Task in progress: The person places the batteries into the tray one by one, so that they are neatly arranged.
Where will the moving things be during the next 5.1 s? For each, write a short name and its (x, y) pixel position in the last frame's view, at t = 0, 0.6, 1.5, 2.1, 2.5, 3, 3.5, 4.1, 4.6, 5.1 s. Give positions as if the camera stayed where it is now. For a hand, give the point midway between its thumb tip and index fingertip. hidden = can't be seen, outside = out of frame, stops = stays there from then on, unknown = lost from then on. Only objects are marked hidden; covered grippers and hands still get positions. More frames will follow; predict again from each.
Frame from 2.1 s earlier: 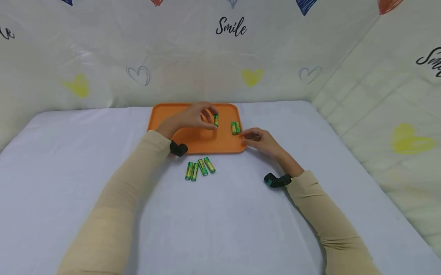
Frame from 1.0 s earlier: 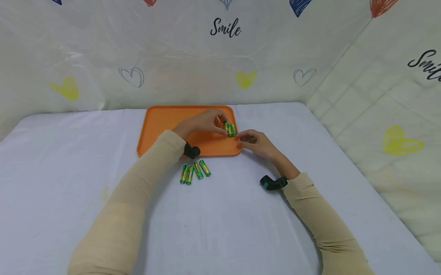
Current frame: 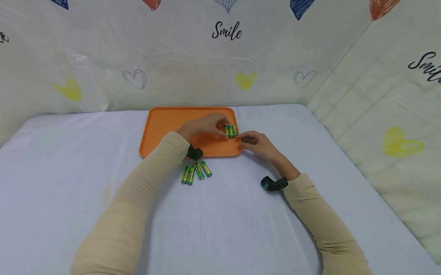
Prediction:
left hand: (234, 131) (228, 130) (215, 129) (215, 139) (210, 146) (199, 158) (193, 167) (191, 175) stops

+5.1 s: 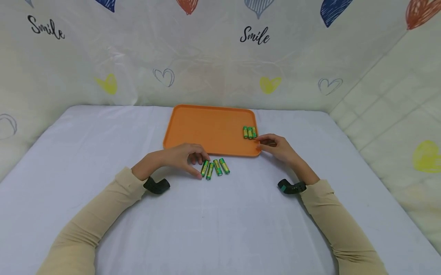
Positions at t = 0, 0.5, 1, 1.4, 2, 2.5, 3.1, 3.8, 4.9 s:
green and yellow AA battery: (205, 169) (207, 166) (208, 160) (213, 153) (220, 144) (227, 136) (232, 125) (241, 127) (245, 133)
left hand: (210, 170) (212, 168) (214, 162) (218, 156) (225, 146) (232, 137) (238, 128) (247, 129) (252, 133)

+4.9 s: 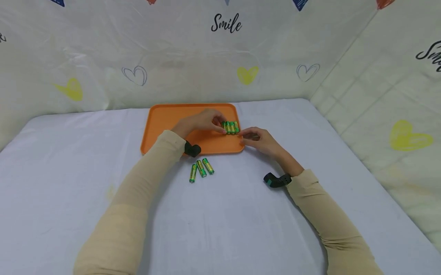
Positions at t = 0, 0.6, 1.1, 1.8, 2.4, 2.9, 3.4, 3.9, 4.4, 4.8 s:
left hand: (232, 127) (229, 127) (223, 127) (215, 127) (213, 132) (214, 139) (210, 151) (202, 162) (196, 172) (198, 174)

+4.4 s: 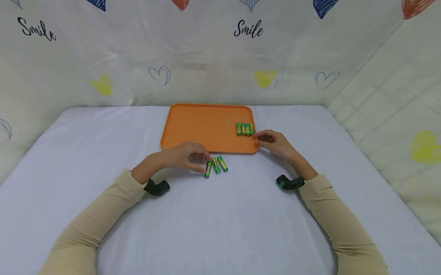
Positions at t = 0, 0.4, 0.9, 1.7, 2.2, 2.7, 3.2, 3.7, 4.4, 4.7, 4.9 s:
green and yellow AA battery: (208, 170) (208, 170) (208, 170) (208, 166) (208, 159) (212, 151) (216, 144) (219, 136) (227, 130) (231, 129) (231, 128)
left hand: (213, 168) (214, 171) (213, 171) (214, 168) (213, 160) (217, 152) (221, 145) (224, 136) (234, 130) (237, 129) (238, 128)

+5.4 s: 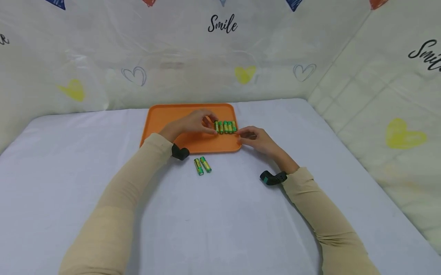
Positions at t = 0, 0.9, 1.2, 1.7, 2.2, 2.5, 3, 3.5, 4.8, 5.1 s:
left hand: (223, 128) (223, 128) (219, 128) (210, 132) (204, 139) (202, 142) (202, 146) (199, 150) (203, 167) (202, 166)

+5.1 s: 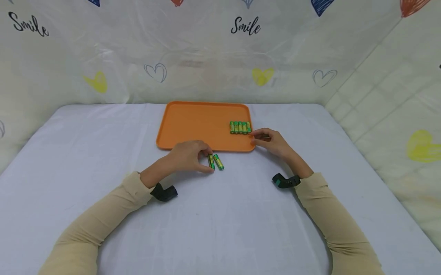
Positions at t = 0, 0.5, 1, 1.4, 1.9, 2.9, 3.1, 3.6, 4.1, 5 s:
green and yellow AA battery: (212, 162) (211, 158) (210, 146) (212, 143) (218, 128) (229, 118) (232, 119) (228, 127) stops
left hand: (217, 165) (217, 161) (216, 149) (218, 144) (223, 130) (235, 120) (237, 122) (235, 125) (236, 126) (230, 124)

